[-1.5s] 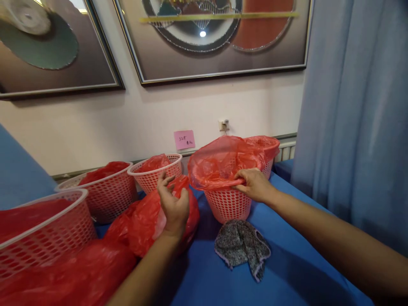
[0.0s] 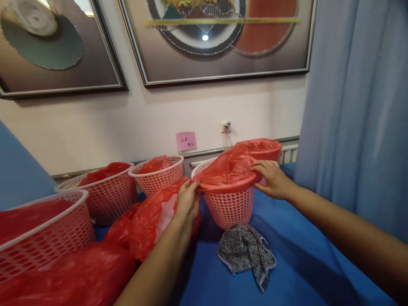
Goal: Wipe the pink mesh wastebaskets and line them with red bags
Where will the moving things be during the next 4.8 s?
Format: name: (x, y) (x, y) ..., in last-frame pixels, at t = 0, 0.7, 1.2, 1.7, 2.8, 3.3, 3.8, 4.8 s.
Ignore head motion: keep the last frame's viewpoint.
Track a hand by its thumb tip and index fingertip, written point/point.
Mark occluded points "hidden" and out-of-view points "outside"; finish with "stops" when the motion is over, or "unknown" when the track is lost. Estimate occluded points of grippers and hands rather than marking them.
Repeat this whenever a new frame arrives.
pink mesh wastebasket: (228, 197) (223, 194) (222, 198) (222, 200) (219, 197) (221, 197) (218, 201) (217, 200)
red plastic bag: (228, 168) (228, 168) (221, 167) (220, 169) (221, 167) (224, 167) (216, 173) (217, 172)
right hand: (253, 183)/(250, 174) (220, 194)/(220, 186) (228, 190)/(224, 181) (234, 199)/(233, 196) (223, 186)/(220, 185) (211, 199)/(210, 188) (221, 190)/(220, 179) (214, 192)/(205, 187)

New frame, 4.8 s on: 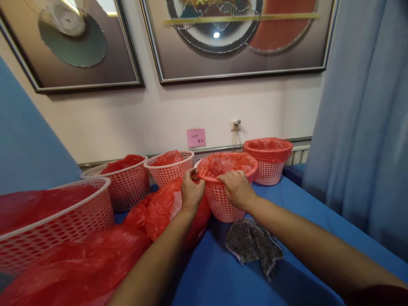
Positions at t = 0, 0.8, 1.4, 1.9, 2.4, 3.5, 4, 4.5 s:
left hand: (202, 180)/(195, 170) (203, 187)/(201, 179) (210, 177)/(214, 167) (212, 176)/(219, 176) (213, 191)/(215, 194) (200, 172)/(199, 178) (197, 179)/(197, 183) (198, 187)/(195, 176)
right hand: (224, 184)/(216, 180) (228, 185)/(220, 181) (236, 185)/(226, 174) (241, 183)/(230, 167) (239, 181)/(234, 172) (245, 181)/(236, 178) (246, 182)/(240, 179) (245, 185)/(240, 183)

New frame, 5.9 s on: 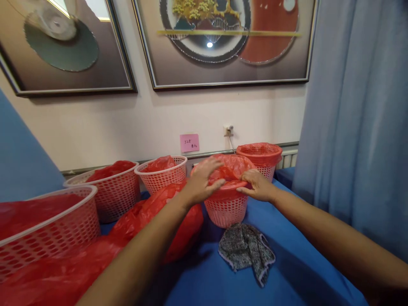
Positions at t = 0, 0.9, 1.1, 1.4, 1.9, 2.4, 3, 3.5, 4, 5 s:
red plastic bag: (226, 172) (219, 175) (220, 176) (219, 175) (217, 172) (218, 175) (221, 175) stops
left hand: (219, 184)/(220, 173) (197, 183)/(203, 185) (195, 184)/(200, 186) (190, 184)/(196, 182) (211, 194)/(214, 191) (193, 188)/(199, 187) (204, 188)/(210, 190) (203, 186)/(206, 190) (204, 185)/(207, 188) (207, 221)/(206, 206)
right hand: (236, 189)/(242, 188) (226, 184)/(222, 165) (229, 177)/(233, 182) (230, 188)/(236, 188) (231, 189)/(230, 177) (235, 191)/(235, 177) (228, 175)/(223, 173) (228, 167)/(231, 171) (229, 171)/(235, 171) (252, 195)/(256, 179)

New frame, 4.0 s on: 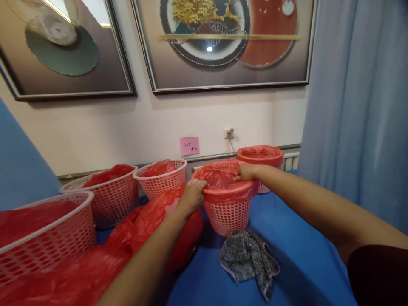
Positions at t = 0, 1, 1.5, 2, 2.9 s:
pink mesh wastebasket: (227, 203) (227, 202) (227, 202) (226, 202) (218, 183)
red plastic bag: (223, 178) (226, 178) (226, 178) (225, 179) (217, 165)
left hand: (204, 189)/(208, 193) (208, 227)/(207, 211) (209, 240)/(213, 225) (208, 239)/(212, 229) (215, 250)/(224, 247)
right hand: (231, 174)/(236, 174) (255, 200)/(259, 182) (249, 167)/(245, 163) (258, 162)/(250, 167) (229, 175)/(229, 170)

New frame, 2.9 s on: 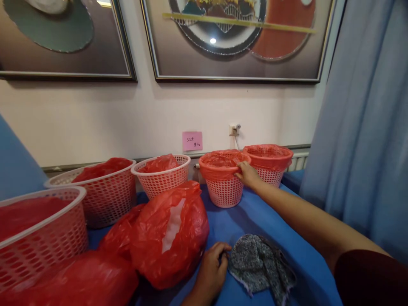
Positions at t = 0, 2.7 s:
left hand: (223, 257)/(234, 253) (236, 267)/(245, 264)
right hand: (236, 174)/(236, 169) (258, 223)/(248, 224)

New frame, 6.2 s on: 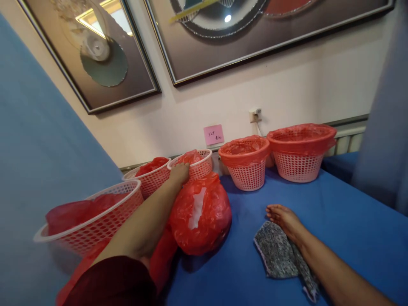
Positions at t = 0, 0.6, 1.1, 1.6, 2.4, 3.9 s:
pink mesh wastebasket: hidden (185, 155) (191, 97) (290, 210) (274, 214) (271, 211)
red plastic bag: (190, 158) (182, 149) (194, 112) (289, 202) (265, 212) (260, 206)
right hand: (268, 208)/(269, 207) (267, 208)/(269, 207) (297, 193)/(298, 188) (330, 224)/(352, 187) (290, 255)/(298, 264) (291, 249)/(296, 253)

